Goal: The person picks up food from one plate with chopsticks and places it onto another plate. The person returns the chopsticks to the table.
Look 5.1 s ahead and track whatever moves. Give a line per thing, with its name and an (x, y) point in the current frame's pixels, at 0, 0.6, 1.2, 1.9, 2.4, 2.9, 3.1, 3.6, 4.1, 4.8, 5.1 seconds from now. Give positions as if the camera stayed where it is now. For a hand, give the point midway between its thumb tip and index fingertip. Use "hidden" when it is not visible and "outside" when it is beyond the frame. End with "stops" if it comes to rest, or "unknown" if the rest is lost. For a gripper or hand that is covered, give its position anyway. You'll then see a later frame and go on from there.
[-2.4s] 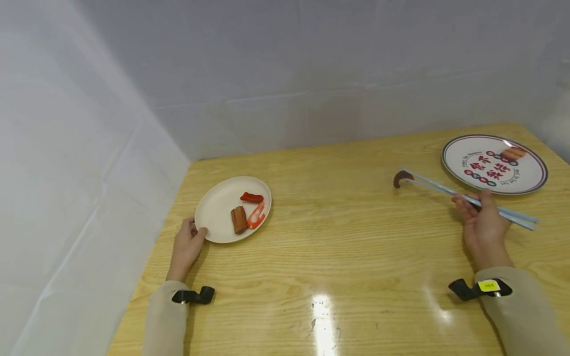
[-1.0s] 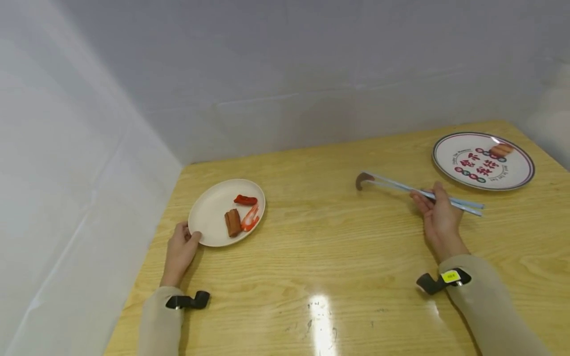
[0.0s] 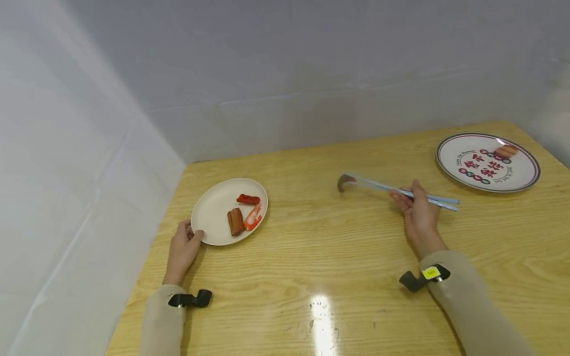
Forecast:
light blue chopsticks: (401, 192) (390, 192) (386, 191) (377, 192) (366, 192) (354, 193) (350, 194) (339, 194) (328, 196) (311, 198) (307, 198)
dark curved octopus tentacle piece: (344, 180) (334, 182) (330, 183) (322, 184) (312, 185) (300, 188) (297, 189) (287, 192) (277, 195) (260, 199) (256, 199)
right hand: (397, 182) (387, 183) (382, 183) (373, 183) (363, 185) (351, 185) (347, 186) (336, 187) (328, 188) (310, 191) (307, 190)

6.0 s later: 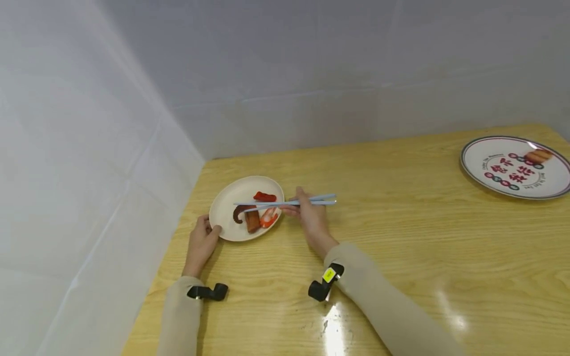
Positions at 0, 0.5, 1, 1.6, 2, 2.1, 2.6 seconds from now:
light blue chopsticks: (286, 203) (274, 208) (270, 211) (272, 201) (316, 181) (329, 175) hidden
dark curved octopus tentacle piece: (240, 210) (230, 218) (230, 220) (229, 213) stops
right hand: (287, 193) (275, 197) (269, 199) (267, 192) (304, 172) (319, 167) unknown

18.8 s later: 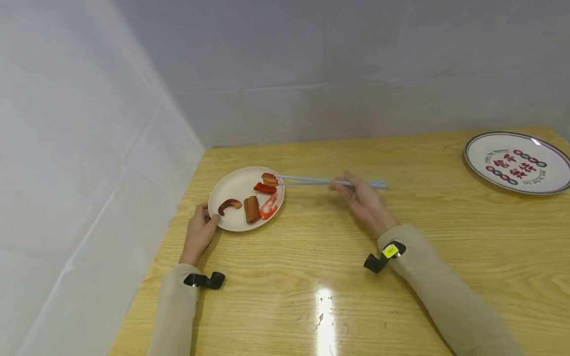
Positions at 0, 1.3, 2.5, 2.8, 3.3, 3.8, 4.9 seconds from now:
light blue chopsticks: (331, 182) (318, 188) (306, 189) (312, 185) (359, 183) (410, 213) (420, 208)
small striped pork belly piece: (270, 179) (260, 186) (249, 192) stops
right hand: (333, 175) (319, 181) (310, 180) (313, 176) (354, 161) (385, 187) (400, 178)

